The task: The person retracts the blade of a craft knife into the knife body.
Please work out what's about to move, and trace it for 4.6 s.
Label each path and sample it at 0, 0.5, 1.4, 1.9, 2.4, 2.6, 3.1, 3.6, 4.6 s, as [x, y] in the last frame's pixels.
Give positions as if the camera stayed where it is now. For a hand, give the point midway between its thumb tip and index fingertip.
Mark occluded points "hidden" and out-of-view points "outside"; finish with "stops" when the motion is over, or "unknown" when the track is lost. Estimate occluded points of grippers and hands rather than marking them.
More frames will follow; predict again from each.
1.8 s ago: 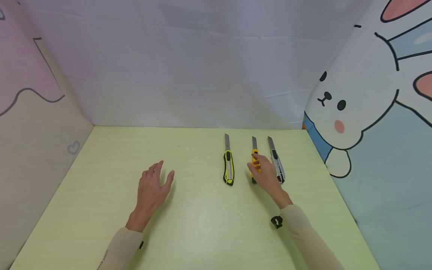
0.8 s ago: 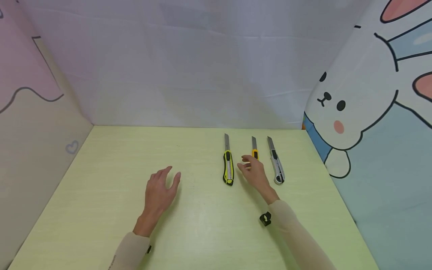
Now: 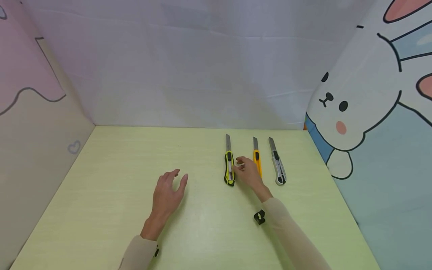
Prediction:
left hand: [182, 174] [187, 178] [192, 178] [193, 178] [196, 178] [197, 178] [201, 175] [204, 173] [211, 170]

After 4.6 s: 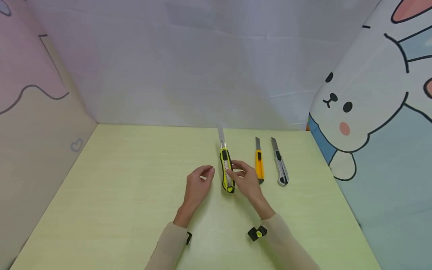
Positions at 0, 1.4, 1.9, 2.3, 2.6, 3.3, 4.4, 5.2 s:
lime and black craft knife: [227, 167] [224, 172] [225, 173] [224, 174] [226, 175] stops
left hand: [213, 169] [223, 169] [222, 171] [222, 172] stops

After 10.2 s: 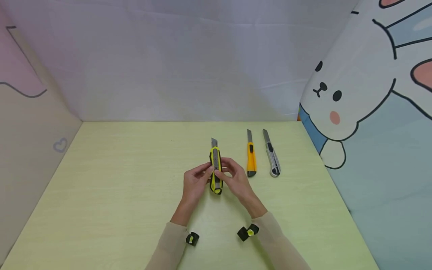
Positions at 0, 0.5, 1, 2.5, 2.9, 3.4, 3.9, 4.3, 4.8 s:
lime and black craft knife: [216, 169] [216, 169] [216, 169] [213, 170] [211, 171] [206, 173] [201, 174] [196, 176] [192, 177]
left hand: [212, 166] [212, 166] [211, 166] [209, 166] [207, 167] [202, 169] [197, 170] [192, 171] [188, 173]
right hand: [215, 165] [215, 166] [214, 167] [213, 169] [213, 168] [208, 171] [202, 171] [198, 172] [193, 174]

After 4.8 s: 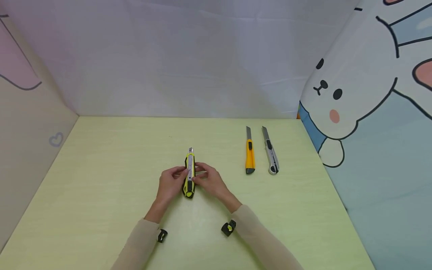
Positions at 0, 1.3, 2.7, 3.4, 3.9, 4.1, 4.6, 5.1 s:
right hand: [192, 171] [189, 175] [210, 163] [224, 156] [235, 152] [240, 151] [248, 152] [251, 154]

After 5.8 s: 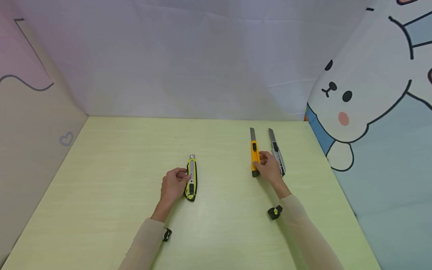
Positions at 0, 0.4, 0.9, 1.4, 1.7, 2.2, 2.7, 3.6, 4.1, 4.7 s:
orange craft knife: [255, 155] [255, 156] [255, 156] [255, 155] [255, 155] [254, 154] [252, 153] [249, 154] [245, 154] [238, 158]
left hand: [188, 174] [187, 174] [188, 174] [188, 174] [187, 173] [189, 168] [193, 164] [204, 159] [210, 158] [218, 159]
right hand: [255, 158] [256, 158] [256, 158] [256, 158] [257, 157] [257, 156] [254, 156] [250, 157] [247, 158] [242, 161]

